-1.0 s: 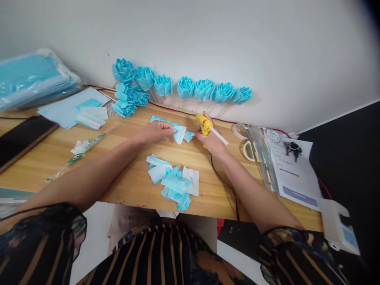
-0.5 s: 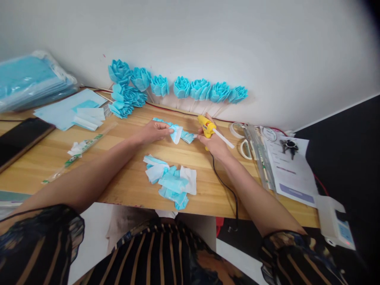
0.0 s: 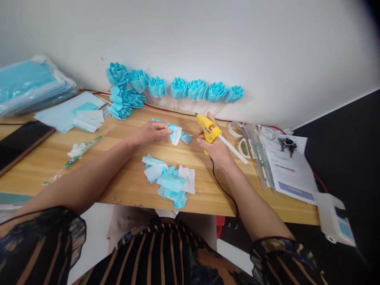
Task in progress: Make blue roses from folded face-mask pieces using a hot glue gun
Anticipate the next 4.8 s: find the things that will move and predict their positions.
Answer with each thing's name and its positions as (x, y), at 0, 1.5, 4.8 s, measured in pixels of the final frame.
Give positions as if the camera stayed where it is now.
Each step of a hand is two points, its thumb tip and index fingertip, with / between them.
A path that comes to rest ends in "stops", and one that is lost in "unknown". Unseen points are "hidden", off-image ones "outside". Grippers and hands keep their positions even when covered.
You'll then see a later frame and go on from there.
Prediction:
yellow hot glue gun: (210, 131) (218, 154) (218, 154)
folded blue and white mask petal: (175, 135) (173, 133) (147, 117)
left hand: (174, 132)/(165, 138) (172, 131)/(163, 137) (143, 114)/(141, 116)
right hand: (198, 139)/(208, 111) (197, 133)/(196, 134) (360, 140)/(343, 140)

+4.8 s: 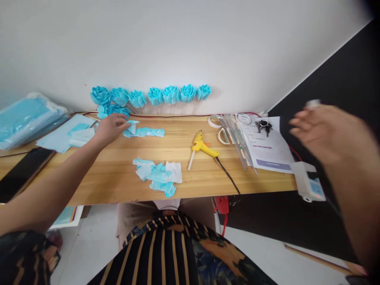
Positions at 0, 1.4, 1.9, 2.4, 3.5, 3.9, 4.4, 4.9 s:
yellow hot glue gun: (201, 146) (201, 146) (201, 146) (201, 146) (201, 145) (200, 135) (183, 134) (179, 137)
folded blue and white mask petal: (132, 127) (135, 123) (144, 130) (147, 134) (146, 131) (146, 131) (147, 132) (153, 137)
left hand: (129, 125)/(127, 127) (133, 124)/(134, 128) (142, 130)/(142, 134) (146, 133)/(145, 138) (143, 131)/(142, 139) (142, 130)/(142, 138) (145, 132)/(142, 141) (150, 136)/(146, 146)
right hand: (288, 113)/(279, 115) (255, 258)/(258, 272) (238, 254)/(227, 244) (226, 202)/(218, 199) (205, 152)/(203, 139) (199, 139)/(199, 127) (183, 131)/(179, 143) (180, 133)/(176, 145)

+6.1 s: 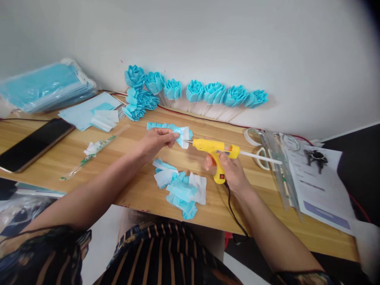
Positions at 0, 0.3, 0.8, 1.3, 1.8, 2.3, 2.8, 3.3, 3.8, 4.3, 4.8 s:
yellow hot glue gun: (216, 153) (214, 154) (212, 155) (219, 152) (217, 152) (216, 152) (218, 152) (217, 152) (215, 153) (227, 154) (240, 155)
folded blue and white mask petal: (183, 137) (184, 137) (181, 135) (182, 136) (183, 139) (183, 138) (184, 141) (184, 141) (182, 135) (168, 119) (184, 136)
left hand: (182, 136)/(173, 144) (182, 136)/(173, 144) (179, 134)/(170, 142) (181, 135)/(171, 144) (182, 138)/(173, 145) (182, 137)/(172, 144) (184, 139)/(174, 146) (183, 140)/(174, 147) (179, 134)/(171, 141) (168, 117)/(159, 126) (182, 134)/(172, 144)
right hand: (219, 152)/(203, 154) (215, 154)/(201, 153) (211, 157)/(200, 156) (222, 153)/(208, 151) (218, 153)/(205, 153) (216, 153)/(210, 161) (220, 155)/(205, 150) (217, 153)/(206, 155) (208, 156)/(203, 153) unknown

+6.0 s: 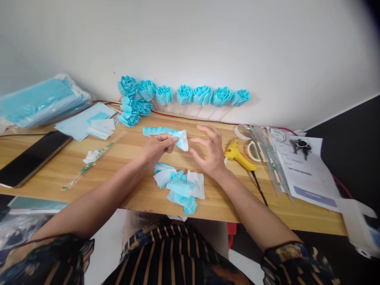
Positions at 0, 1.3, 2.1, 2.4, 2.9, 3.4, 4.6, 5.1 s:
folded blue and white mask petal: (181, 140) (187, 154) (185, 156) (186, 154) (187, 154) (185, 155) (186, 154) (185, 151)
left hand: (179, 138)/(170, 149) (186, 151)/(181, 158) (188, 153)/(181, 158) (187, 151)/(179, 158) (188, 149)/(176, 157) (187, 150)/(179, 157) (188, 148)/(177, 157) (187, 152)/(180, 157)

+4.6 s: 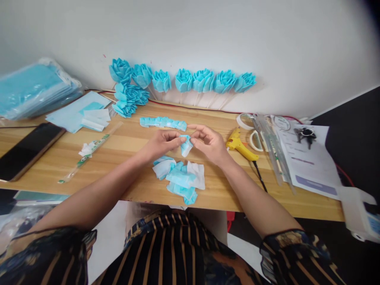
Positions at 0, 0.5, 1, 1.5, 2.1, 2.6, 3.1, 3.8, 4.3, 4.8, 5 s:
folded blue and white mask petal: (186, 145) (185, 142) (185, 140) (183, 140) (180, 136) (182, 137) (185, 138) (183, 136) (185, 134) stops
left hand: (188, 139)/(176, 148) (187, 143)/(180, 147) (189, 144)/(184, 146) (189, 143)/(187, 142) (184, 137)/(180, 138) (187, 137)/(183, 138) (184, 132)/(177, 140) (179, 129)/(176, 138) (180, 130)/(176, 139) (184, 134)/(178, 139) (184, 133)/(177, 138)
right hand: (191, 140)/(186, 127) (191, 139)/(187, 126) (191, 138)/(187, 125) (190, 139)/(186, 126) (197, 130)/(193, 119) (191, 135)/(188, 123) (192, 135)/(191, 122) (196, 133)/(194, 118) (188, 141)/(182, 143) (187, 141)/(185, 138) (187, 140)/(190, 124)

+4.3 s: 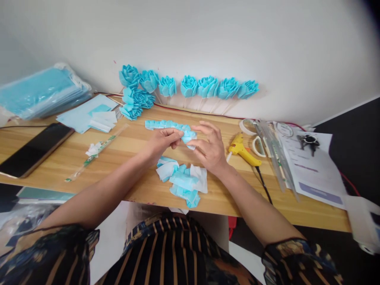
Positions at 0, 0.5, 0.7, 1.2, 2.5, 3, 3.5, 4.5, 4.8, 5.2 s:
left hand: (185, 133)/(180, 142) (188, 137)/(182, 142) (188, 136)/(181, 141) (188, 136)/(181, 141) (190, 138)/(183, 144) (190, 140)/(183, 144) (190, 139)/(185, 144) (190, 145)/(185, 149) (191, 146)/(186, 151) (192, 148)/(187, 152)
right hand: (192, 145)/(186, 146) (191, 144)/(189, 141) (191, 143)/(195, 128) (194, 142)/(194, 142) (193, 142)/(193, 128) (189, 145)/(188, 130) (189, 145)/(188, 129) (197, 137)/(192, 130) (193, 142)/(189, 133) (193, 144)/(188, 134)

